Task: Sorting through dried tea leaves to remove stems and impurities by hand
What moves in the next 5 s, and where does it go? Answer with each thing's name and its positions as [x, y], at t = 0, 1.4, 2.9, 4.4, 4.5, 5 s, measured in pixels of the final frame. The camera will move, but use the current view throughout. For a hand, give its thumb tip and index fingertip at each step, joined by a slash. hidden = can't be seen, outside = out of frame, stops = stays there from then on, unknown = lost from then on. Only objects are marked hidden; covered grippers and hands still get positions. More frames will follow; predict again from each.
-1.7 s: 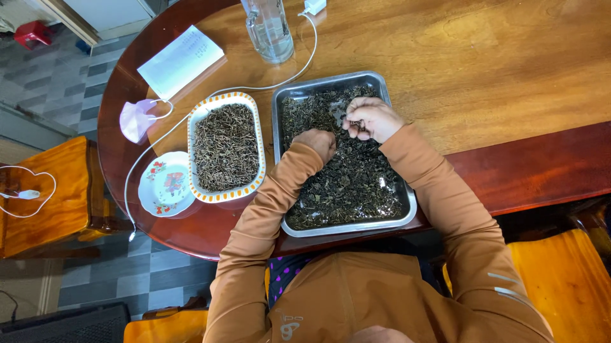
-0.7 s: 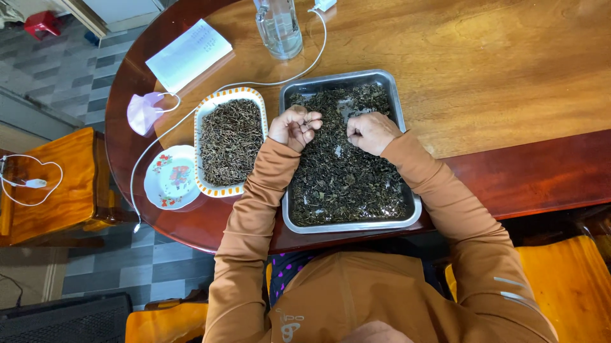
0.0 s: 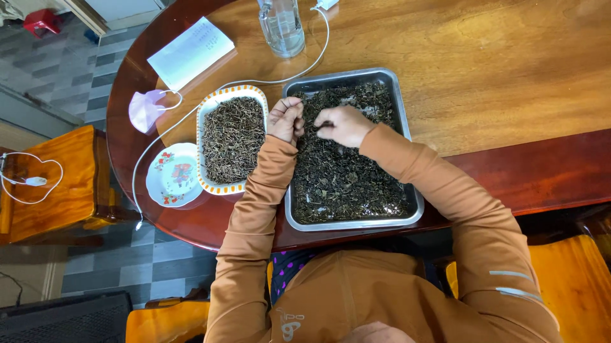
small bunch of tea stems: [295, 120] [313, 125] [328, 130] hidden hidden hidden
left hand: [301, 106]/[299, 101] [337, 119]/[334, 114] [306, 104]/[332, 111] [222, 88]/[224, 83] [231, 89]/[225, 85] [311, 122]/[302, 101]
right hand: [318, 129]/[318, 127] [342, 119]/[344, 120] [326, 104]/[310, 106] [352, 124]/[354, 125] [348, 128]/[348, 129] [345, 124]/[346, 120]

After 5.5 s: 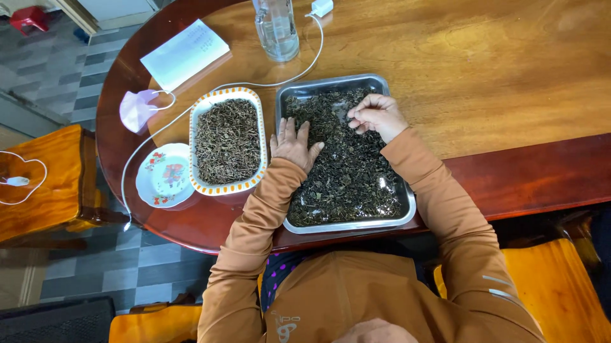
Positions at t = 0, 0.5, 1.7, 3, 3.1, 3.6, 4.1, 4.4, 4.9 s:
left hand: [323, 144]/[306, 124] [336, 148]/[329, 125] [307, 132]/[311, 128] [322, 144]/[320, 138] [326, 142]/[328, 133] [316, 123]/[323, 114] [303, 131]/[306, 129] [322, 150]/[323, 146] [311, 139]/[311, 138]
right hand: [354, 115]/[356, 112] [358, 113]/[358, 108] [338, 127]/[337, 123] [348, 107]/[351, 104] [352, 106]/[355, 101] [355, 108]/[357, 99] [337, 131]/[335, 130] [332, 148]/[331, 144] [338, 140]/[338, 138]

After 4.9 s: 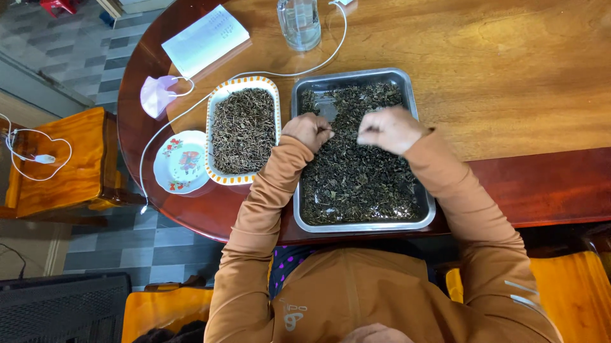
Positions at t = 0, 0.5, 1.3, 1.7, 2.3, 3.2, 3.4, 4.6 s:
left hand: [330, 133]/[329, 132] [322, 133]/[322, 129] [329, 142]/[330, 137] [356, 154]/[360, 149] [338, 143]/[338, 140] [337, 146]/[335, 145] [335, 146]/[335, 143] [327, 114]/[328, 113]
right hand: [358, 136]/[358, 133] [362, 142]/[362, 134] [381, 173]/[382, 169] [380, 121]/[380, 115] [366, 174]/[366, 167] [374, 155]/[372, 153] [372, 154]/[372, 154] [360, 145]/[358, 139]

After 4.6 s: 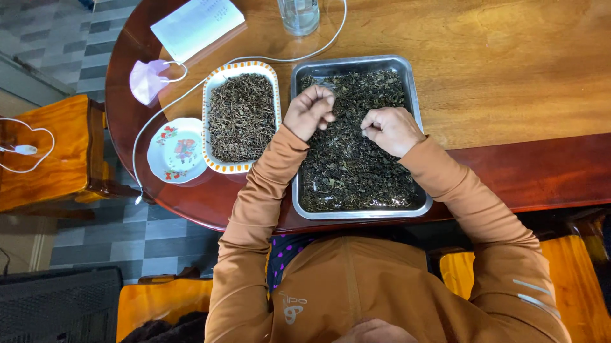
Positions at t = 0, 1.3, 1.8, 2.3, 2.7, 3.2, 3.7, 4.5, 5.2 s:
left hand: [331, 100]/[332, 99] [328, 134]/[328, 136] [326, 120]/[323, 124] [328, 110]/[329, 110] [323, 95]/[321, 95] [310, 96]/[312, 91] [317, 97]/[318, 91] [329, 98]/[329, 96] [381, 115]/[385, 114]
right hand: [364, 131]/[362, 126] [353, 136]/[351, 132] [379, 119]/[377, 113] [347, 139]/[343, 139] [336, 135]/[337, 134] [392, 101]/[392, 95] [357, 123]/[347, 118] [386, 104]/[383, 103] [400, 92]/[404, 93]

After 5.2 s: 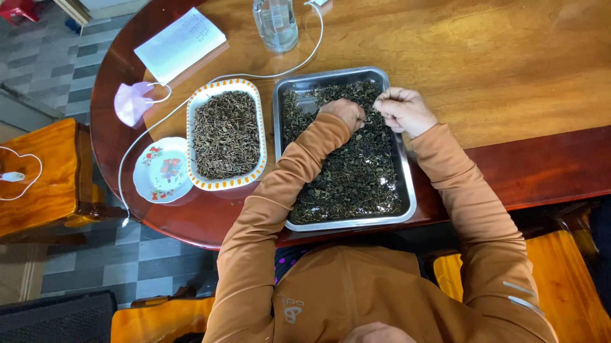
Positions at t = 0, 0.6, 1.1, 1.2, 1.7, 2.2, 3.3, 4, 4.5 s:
left hand: [361, 123]/[365, 122] [339, 121]/[341, 120] [322, 117]/[323, 117] [322, 116]/[323, 117] [314, 105]/[319, 115] [280, 90]/[283, 92] [235, 108]/[236, 107] [281, 107]/[282, 106] [286, 102]/[288, 102]
right hand: [375, 102]/[379, 102] [386, 115]/[381, 112] [380, 118]/[376, 121] [373, 114]/[372, 114] [380, 104]/[380, 112] [353, 110]/[358, 102] [324, 96]/[325, 97] [347, 138]/[344, 130] [361, 134]/[356, 128]

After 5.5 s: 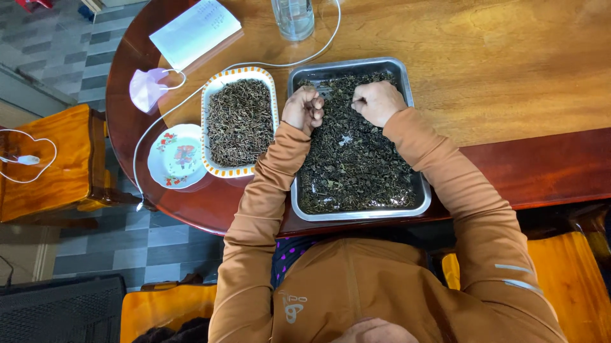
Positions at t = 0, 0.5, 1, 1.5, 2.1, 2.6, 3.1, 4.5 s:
left hand: [317, 92]/[315, 92] [315, 95]/[318, 92] [315, 99]/[317, 91] [317, 100]/[317, 91] [321, 96]/[320, 91] [322, 95]/[321, 92] [307, 86]/[306, 84] [336, 115]/[337, 115]
right hand: [354, 104]/[354, 101] [373, 87]/[376, 89] [358, 100]/[355, 97] [363, 84]/[363, 81] [379, 106]/[379, 104] [390, 105]/[390, 108] [346, 116]/[342, 117] [383, 114]/[377, 114]

